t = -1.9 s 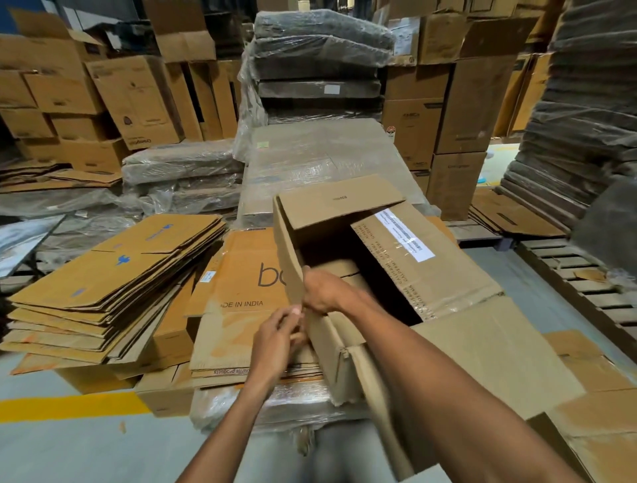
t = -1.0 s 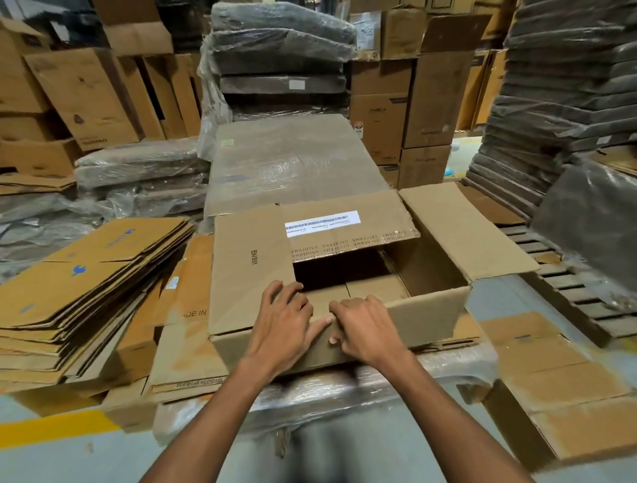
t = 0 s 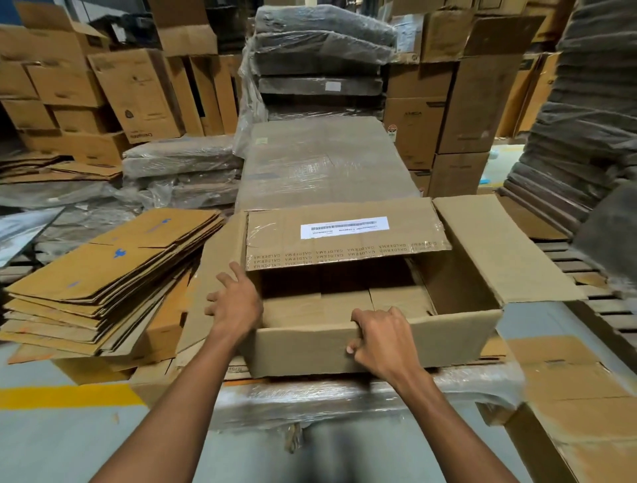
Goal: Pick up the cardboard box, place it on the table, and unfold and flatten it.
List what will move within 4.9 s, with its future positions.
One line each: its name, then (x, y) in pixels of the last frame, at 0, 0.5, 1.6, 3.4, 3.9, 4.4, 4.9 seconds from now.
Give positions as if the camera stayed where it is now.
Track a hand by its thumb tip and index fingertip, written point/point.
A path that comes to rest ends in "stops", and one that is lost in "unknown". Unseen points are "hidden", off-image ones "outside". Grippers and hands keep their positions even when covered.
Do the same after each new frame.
tan cardboard box with white labels: (358, 284) (357, 297) (357, 298) (350, 271) (349, 263) (343, 267) (346, 283)
left hand: (253, 300)/(230, 264) (246, 303)/(233, 271) (249, 304)/(231, 268) (245, 354)/(245, 331) (255, 251)/(228, 251) (270, 324)/(240, 308) (272, 256)/(231, 264)
right hand: (354, 344)/(358, 332) (331, 286)/(331, 285) (344, 235)/(343, 204) (449, 338)/(461, 314) (463, 243)/(473, 234) (437, 318)/(454, 313) (443, 263)/(464, 255)

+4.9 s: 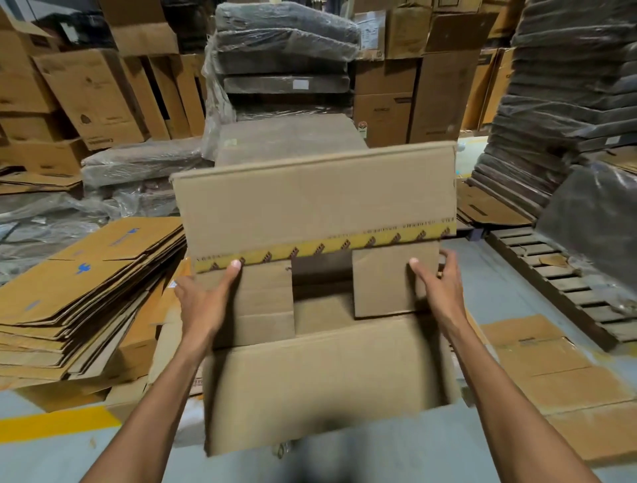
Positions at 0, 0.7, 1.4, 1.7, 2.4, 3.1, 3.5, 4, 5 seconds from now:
tan cardboard box with white labels: (318, 284) (321, 292) (317, 276) (312, 265) (313, 266) (317, 282) (324, 267) (332, 282) (318, 282)
left hand: (240, 262)/(199, 273) (282, 296)/(214, 271) (275, 314)/(219, 280) (271, 318)/(218, 283) (267, 314)/(217, 278) (266, 313)/(222, 278) (265, 306)/(228, 268) (294, 303)/(275, 298) (155, 364)/(149, 329)
right hand: (411, 258)/(432, 248) (402, 301)/(404, 281) (314, 202)/(321, 155) (319, 195)/(309, 153) (326, 209)/(312, 164) (348, 248)/(357, 269) (430, 241)/(437, 242) (427, 281)/(426, 244) (432, 274)/(432, 261)

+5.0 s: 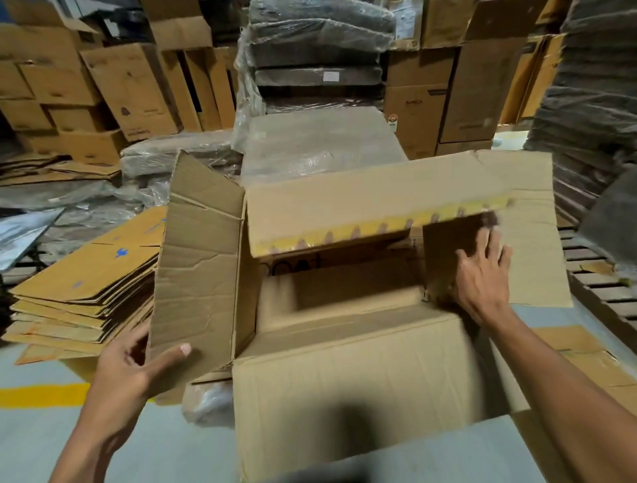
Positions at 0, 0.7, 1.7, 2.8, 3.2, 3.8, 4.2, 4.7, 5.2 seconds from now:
tan cardboard box with white labels: (348, 279) (352, 264) (369, 246) (373, 226) (388, 232) (394, 215) (385, 275) (362, 289) (356, 274)
left hand: (191, 349)/(186, 316) (186, 276)/(167, 261) (257, 248)/(251, 248) (330, 213)/(326, 228) (364, 318)/(353, 304) (362, 200)/(363, 192) (290, 276)/(295, 271) (312, 354)/(313, 351) (312, 322)/(310, 317)
right hand: (467, 276)/(468, 263) (367, 321)/(373, 307) (402, 348)/(418, 342) (412, 85)/(412, 90) (432, 96)/(429, 102) (444, 281)/(433, 287) (416, 322)/(430, 314) (385, 338)/(397, 330) (375, 305)/(368, 306)

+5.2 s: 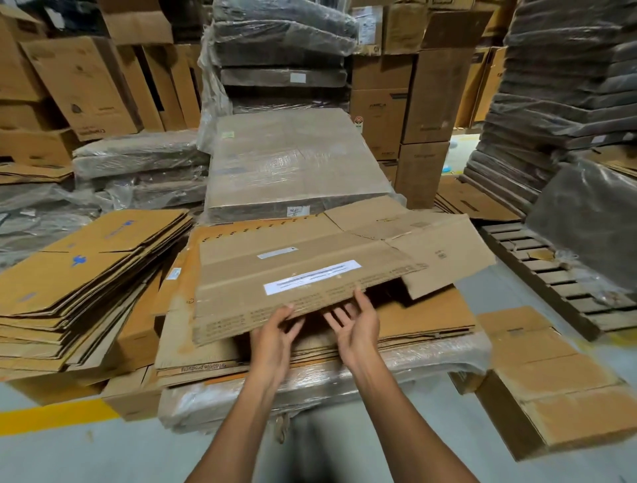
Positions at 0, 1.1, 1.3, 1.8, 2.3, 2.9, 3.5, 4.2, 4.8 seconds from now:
tan cardboard box with white labels: (333, 264) (310, 293) (305, 286) (306, 286) (299, 284) stops
orange cardboard box with peeled seam: (562, 400) (562, 400) (562, 400) (562, 400) (562, 400) (562, 400) (574, 393) (573, 398) (586, 407)
left hand: (293, 311)/(292, 305) (247, 365)/(239, 361) (247, 352)/(244, 355) (267, 361)/(272, 369) (390, 330)/(393, 335) (568, 354)/(571, 358) (517, 384)/(508, 376) (510, 390)/(499, 373) (534, 397)/(524, 388)
right hand: (352, 292)/(345, 294) (399, 342)/(403, 351) (394, 326)/(395, 329) (390, 342)/(385, 336) (469, 345)/(461, 337) (611, 395)/(605, 388) (533, 418)/(564, 432) (547, 434)/(562, 445) (587, 445)/(601, 455)

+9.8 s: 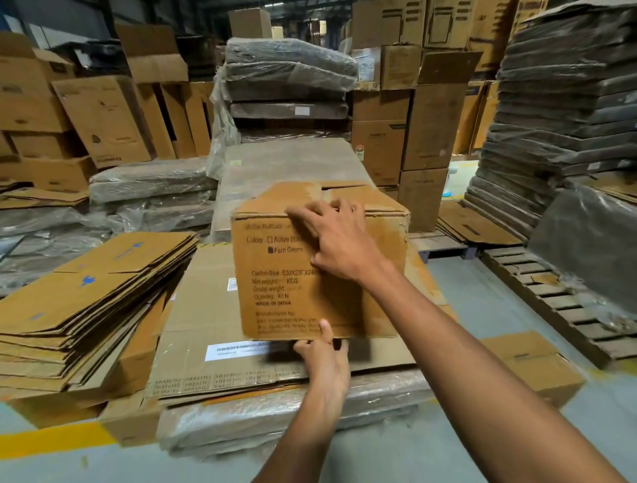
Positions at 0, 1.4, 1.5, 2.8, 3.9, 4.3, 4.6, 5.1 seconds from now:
orange cardboard box with peeled seam: (320, 259) (333, 269) (333, 268) (342, 269) (339, 267) (339, 266) (332, 267) (336, 282)
left hand: (333, 325)/(321, 325) (325, 275)/(322, 262) (326, 273)/(323, 262) (363, 296)/(371, 282) (349, 346)/(337, 322) (347, 311)/(316, 262) (288, 276)/(254, 240) (275, 313)/(269, 291)
right hand: (303, 245)/(288, 200) (330, 283)/(322, 262) (330, 279)/(322, 257) (364, 226)/(356, 232) (352, 341)/(351, 318) (348, 337)/(350, 318) (345, 337)/(348, 318) (343, 314)/(346, 305)

